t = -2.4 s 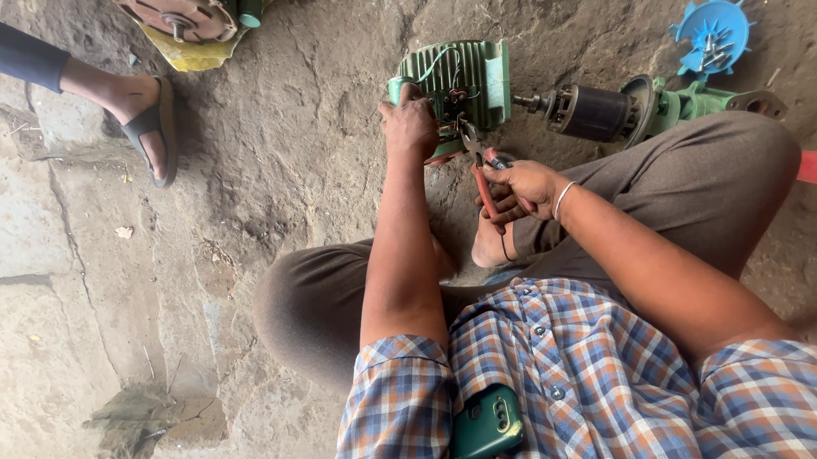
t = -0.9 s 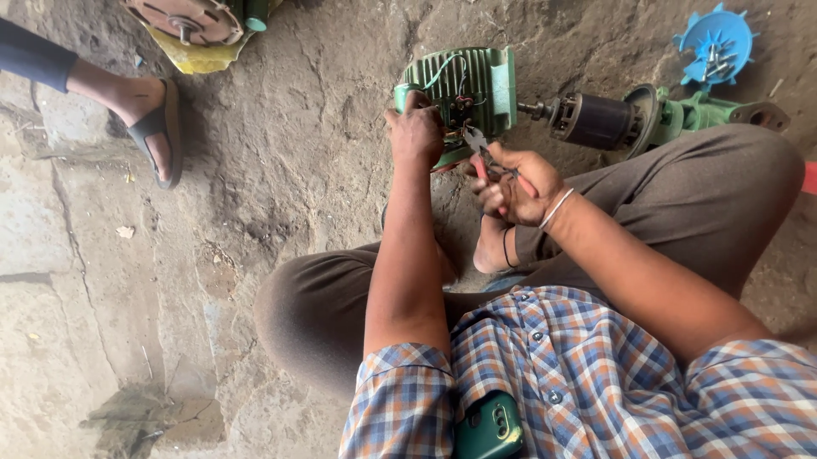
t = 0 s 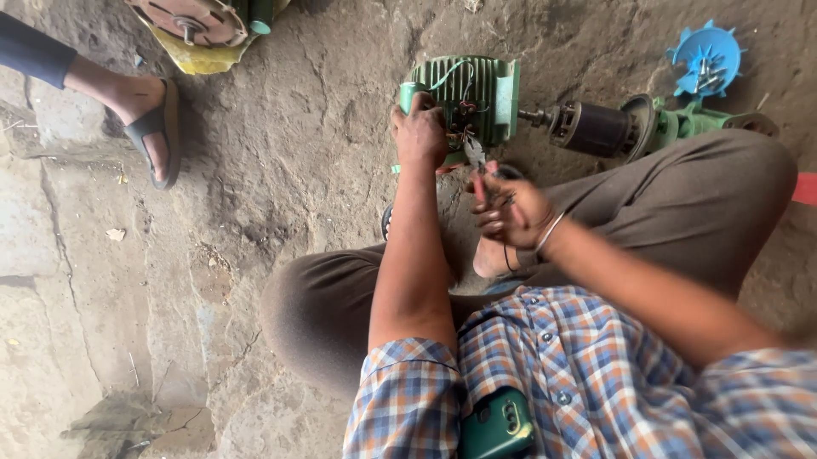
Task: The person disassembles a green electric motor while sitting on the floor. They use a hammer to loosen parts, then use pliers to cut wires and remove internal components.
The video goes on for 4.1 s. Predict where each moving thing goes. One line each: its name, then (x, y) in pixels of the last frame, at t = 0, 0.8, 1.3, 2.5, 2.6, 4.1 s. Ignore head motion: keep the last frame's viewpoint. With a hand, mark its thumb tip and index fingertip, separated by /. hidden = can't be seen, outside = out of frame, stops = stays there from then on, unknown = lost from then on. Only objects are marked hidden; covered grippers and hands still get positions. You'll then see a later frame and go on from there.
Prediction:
red-handled pliers: (486, 181) (492, 170) (499, 157) (486, 170) (489, 165) (498, 180)
right hand: (477, 184)/(462, 200) (500, 145)/(479, 164) (509, 178)/(520, 170) (481, 156)/(470, 173) (491, 140)/(470, 165) (499, 185)/(489, 206)

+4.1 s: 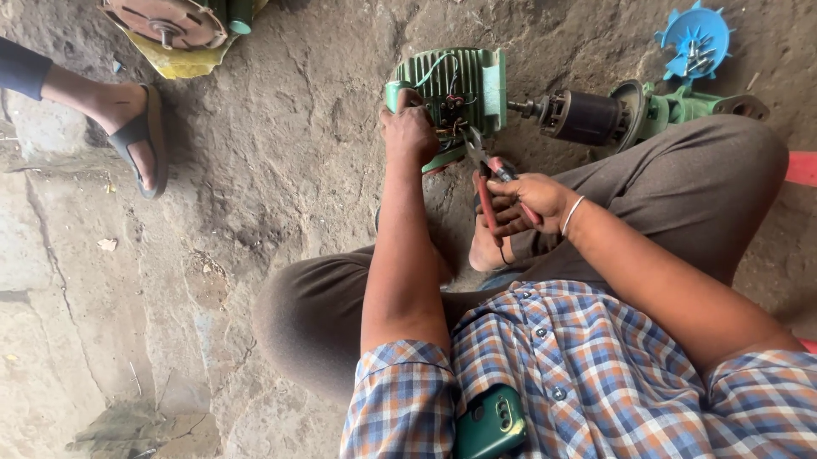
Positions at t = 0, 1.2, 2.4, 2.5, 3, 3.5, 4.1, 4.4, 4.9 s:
red-handled pliers: (490, 175) (496, 139) (529, 159) stops
round green motor end cover: (444, 163) (444, 163) (450, 159) (453, 159) (447, 191) stops
left hand: (424, 129)/(429, 119) (430, 129)/(437, 116) (429, 168)/(427, 151) (437, 178)/(435, 160) (451, 209)/(448, 211) (357, 107)/(354, 105) (340, 133)/(325, 111) (349, 146)/(337, 116) (340, 151)/(333, 121)
right hand: (491, 180)/(482, 201) (510, 158)/(523, 136) (515, 178)/(516, 154) (481, 176)/(488, 143) (493, 186)/(483, 177) (473, 183)/(469, 181) (449, 206)/(447, 202) (458, 207)/(451, 208) (469, 184)/(459, 180)

